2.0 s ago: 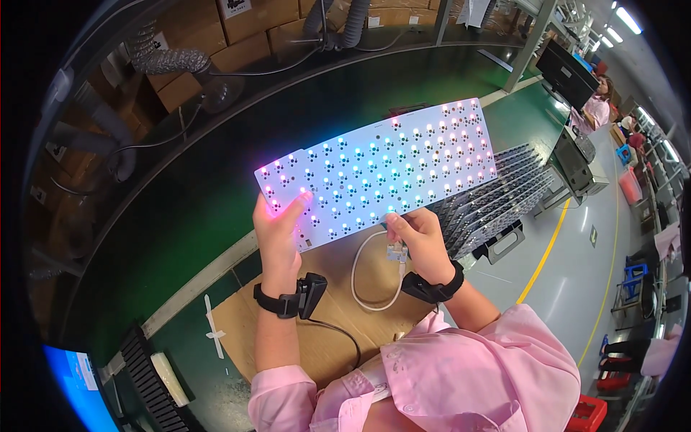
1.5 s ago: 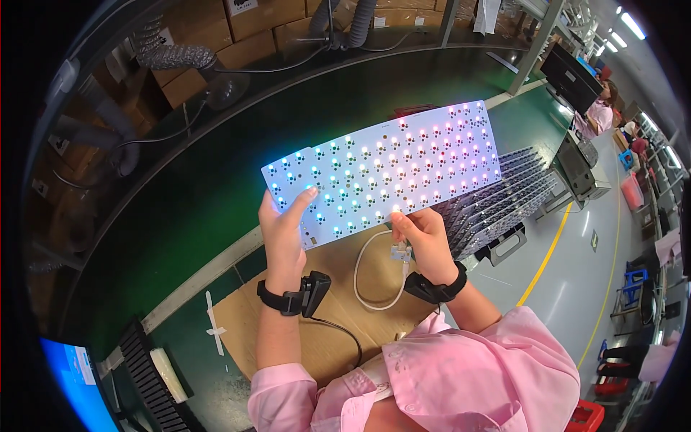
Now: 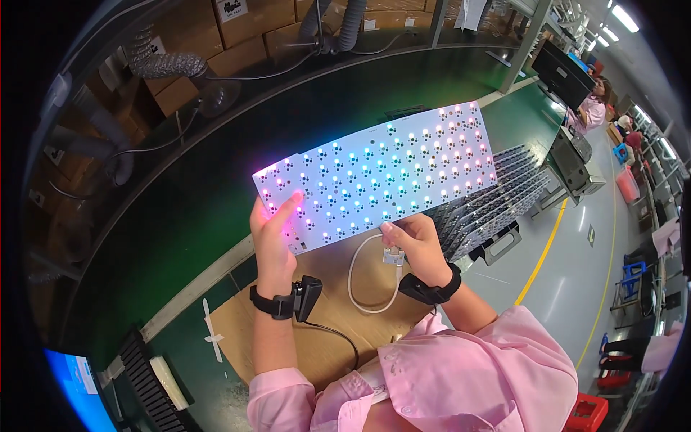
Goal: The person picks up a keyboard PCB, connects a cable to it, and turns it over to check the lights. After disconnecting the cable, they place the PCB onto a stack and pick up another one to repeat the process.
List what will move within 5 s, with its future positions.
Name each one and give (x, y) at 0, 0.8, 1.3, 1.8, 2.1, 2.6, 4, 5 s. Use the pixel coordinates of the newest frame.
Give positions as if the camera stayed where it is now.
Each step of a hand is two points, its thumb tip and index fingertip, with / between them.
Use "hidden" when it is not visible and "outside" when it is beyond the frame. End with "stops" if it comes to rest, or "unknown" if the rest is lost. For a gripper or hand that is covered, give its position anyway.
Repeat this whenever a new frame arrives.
white keyboard PCB: (378, 176) (378, 167) (268, 147) (378, 98) stops
white keyboard PCB: hidden hidden hidden hidden (478, 165) (364, 129) (301, 226) (335, 231)
white test cable with connector: (363, 282) (362, 281) (371, 279) (378, 281) (384, 301) (378, 279) (385, 266) (395, 286)
left hand: (298, 195)/(288, 181) (271, 196)/(281, 183) (251, 185)/(251, 174) (381, 176)/(385, 168) (427, 188)/(435, 181) (259, 159)/(281, 148) (272, 217)/(277, 188) (323, 235)/(325, 198)
right hand: (386, 224)/(383, 237) (384, 219)/(385, 230) (391, 231)/(396, 239) (385, 250)/(392, 256) (393, 254)/(400, 260) (408, 246)/(412, 247) (398, 218)/(386, 205) (382, 232)/(394, 236)

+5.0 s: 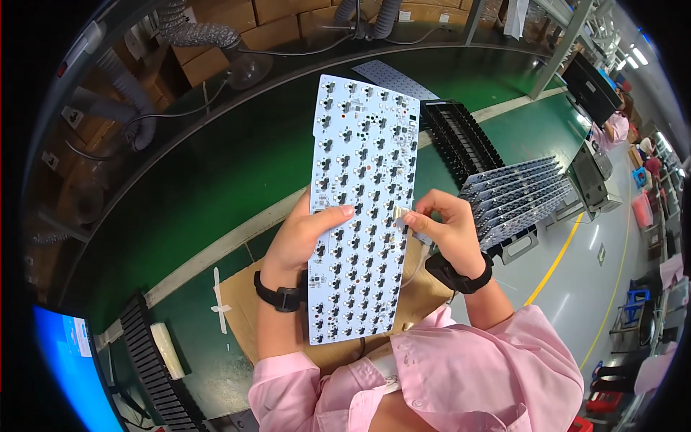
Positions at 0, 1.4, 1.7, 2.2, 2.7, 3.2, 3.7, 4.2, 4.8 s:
white keyboard PCB: (363, 207) (413, 160) (402, 165) (397, 165) (396, 163) (395, 164) (396, 164) (403, 160) (404, 158)
white test cable with connector: (416, 270) (377, 261) (376, 266) (376, 267) (376, 266) (376, 266) (375, 265) stops
left hand: (352, 209)/(356, 173) (265, 161)/(294, 149) (268, 165)/(303, 153) (275, 166)/(301, 154) (307, 170)/(309, 159) (329, 176)/(315, 161) (340, 186)/(310, 153) (345, 199)/(303, 146) (343, 198)/(302, 143)
right hand: (409, 215)/(420, 220) (418, 202)/(417, 214) stops

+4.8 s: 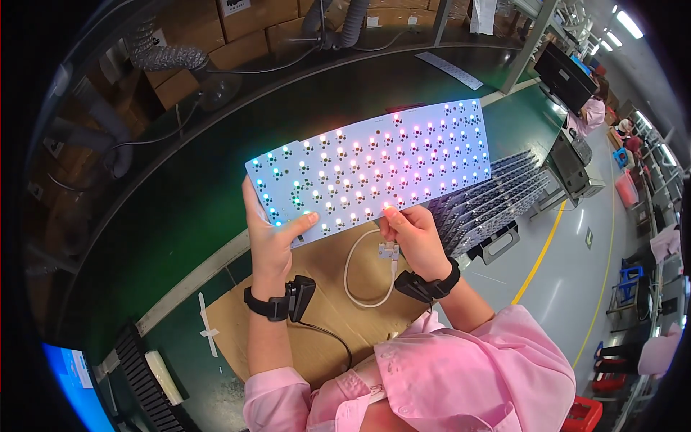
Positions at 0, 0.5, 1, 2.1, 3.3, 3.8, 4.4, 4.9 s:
left hand: (315, 216)/(270, 165) (317, 213)/(268, 157) (313, 215)/(268, 163) (304, 214)/(264, 165) (303, 217)/(264, 164) (304, 215)/(266, 164) (305, 210)/(268, 162) (301, 215)/(265, 163)

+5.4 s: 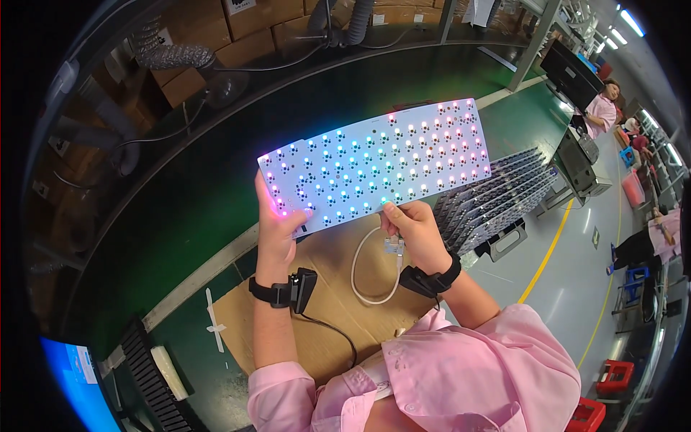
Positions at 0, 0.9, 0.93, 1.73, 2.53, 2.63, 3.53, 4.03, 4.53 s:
white keyboard PCB: (378, 166) (378, 165) (379, 165) (378, 167) (387, 162) (388, 158) (305, 133) (362, 107) (362, 107)
white test cable with connector: (364, 273) (364, 273) (364, 273) (364, 273) (362, 270) (362, 270) (388, 277) (405, 293) (406, 300)
left hand: (307, 213)/(275, 162) (304, 217)/(274, 161) (304, 217)/(274, 161) (309, 212)/(278, 161) (312, 213)/(290, 170) (309, 212)/(288, 170) (301, 157)/(320, 156) (429, 195)/(430, 185) (419, 188)/(428, 181)
right hand: (388, 205)/(383, 226) (386, 206)/(383, 227) (386, 205)/(383, 227) (387, 206)/(384, 226) (392, 197)/(388, 216) (390, 200)/(386, 218) (393, 236)/(399, 254) (402, 246)/(404, 262) (400, 247)/(402, 263)

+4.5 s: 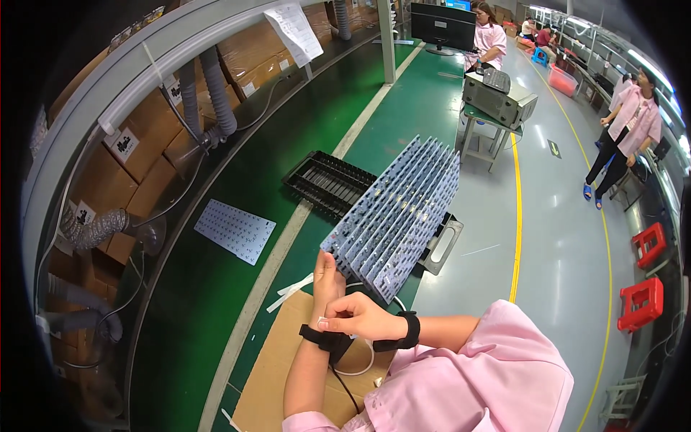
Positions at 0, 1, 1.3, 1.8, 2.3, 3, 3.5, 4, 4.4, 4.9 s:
white keyboard PCB: (370, 194) (244, 322) (227, 307) (232, 316) (265, 307) (271, 308) (271, 305) (273, 301) (259, 324) (282, 315)
white test cable with connector: (353, 363) (330, 378) (326, 374) (342, 372) (349, 354) (354, 353) (351, 352) (349, 351) (347, 361) (330, 363)
left hand: (325, 254)/(333, 239) (168, 347)/(179, 331) (157, 355)/(168, 322) (208, 323)/(216, 300) (248, 325)/(257, 295) (254, 324)/(265, 299) (270, 335)/(268, 305) (278, 343)/(274, 312) (241, 344)/(249, 310) (208, 328)/(234, 306)
right hand: (321, 325)/(336, 333) (355, 290)/(332, 293) (341, 298)/(324, 299) (317, 297)/(309, 301) (309, 296)/(310, 289) (315, 297)/(318, 296) (311, 297)/(320, 291) (314, 306)/(325, 304) (303, 304)/(302, 303) (296, 313)/(296, 306)

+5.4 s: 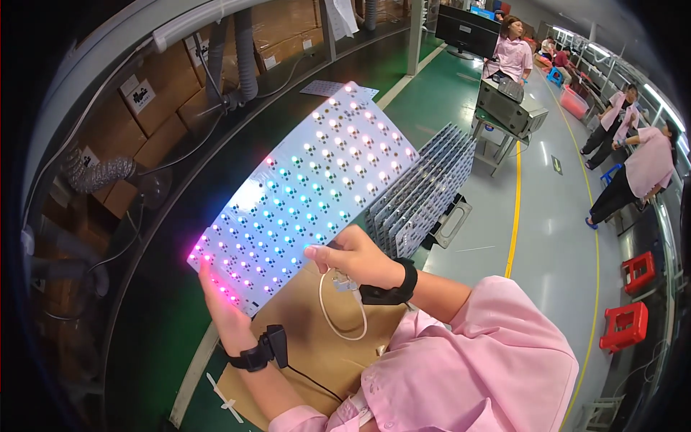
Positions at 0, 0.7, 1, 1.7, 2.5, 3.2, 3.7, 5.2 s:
white keyboard PCB: (302, 198) (188, 192) (205, 195) (226, 195) (292, 192) (282, 212) stops
white test cable with connector: (338, 313) (299, 289) (307, 286) (312, 289) (319, 306) (304, 315) stops
black slotted rack of keyboard PCBs: (423, 197) (425, 194) (425, 195) (409, 190) (420, 185) stops
left hand: (199, 261)/(209, 246) (166, 291)/(171, 272) (167, 285)/(176, 264) (207, 284)/(188, 263) (178, 269)/(199, 247) (175, 263)/(198, 241) (174, 264)/(197, 242) (186, 263)/(201, 242)
right hand: (308, 250)/(322, 267) (467, 204)/(480, 194) (460, 212)/(473, 195) (448, 221)/(462, 206) (331, 271)/(310, 256) (316, 259)/(314, 262) (311, 256)/(308, 260) (308, 247)/(308, 252)

